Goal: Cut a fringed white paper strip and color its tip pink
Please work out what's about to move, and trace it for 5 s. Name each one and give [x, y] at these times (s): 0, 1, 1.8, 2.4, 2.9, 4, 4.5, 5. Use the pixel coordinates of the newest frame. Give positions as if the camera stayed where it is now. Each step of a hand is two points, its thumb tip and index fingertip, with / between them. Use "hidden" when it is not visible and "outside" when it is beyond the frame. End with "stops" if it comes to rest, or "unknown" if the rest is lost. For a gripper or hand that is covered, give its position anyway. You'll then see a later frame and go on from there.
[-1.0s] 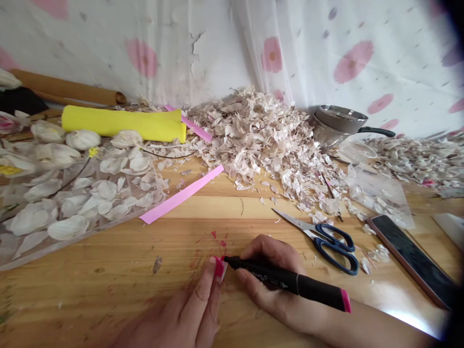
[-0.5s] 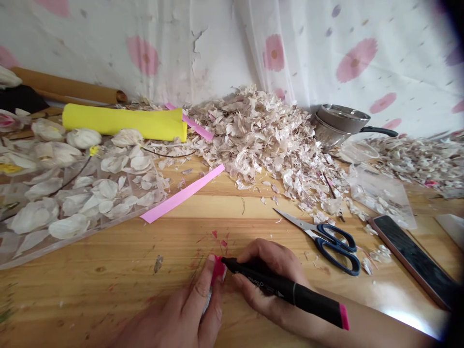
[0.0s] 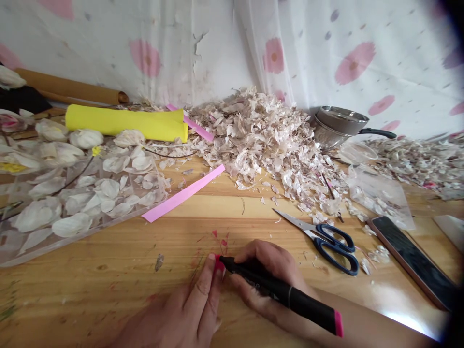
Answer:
black marker with pink end: [281, 293] [289, 286] [289, 285] [290, 282] [293, 286] stops
right hand: [234, 274]/[239, 270] [236, 270]/[243, 271] [237, 271]/[243, 270] [240, 273]/[247, 273] [241, 274]/[247, 274] [243, 273]/[249, 275] stops

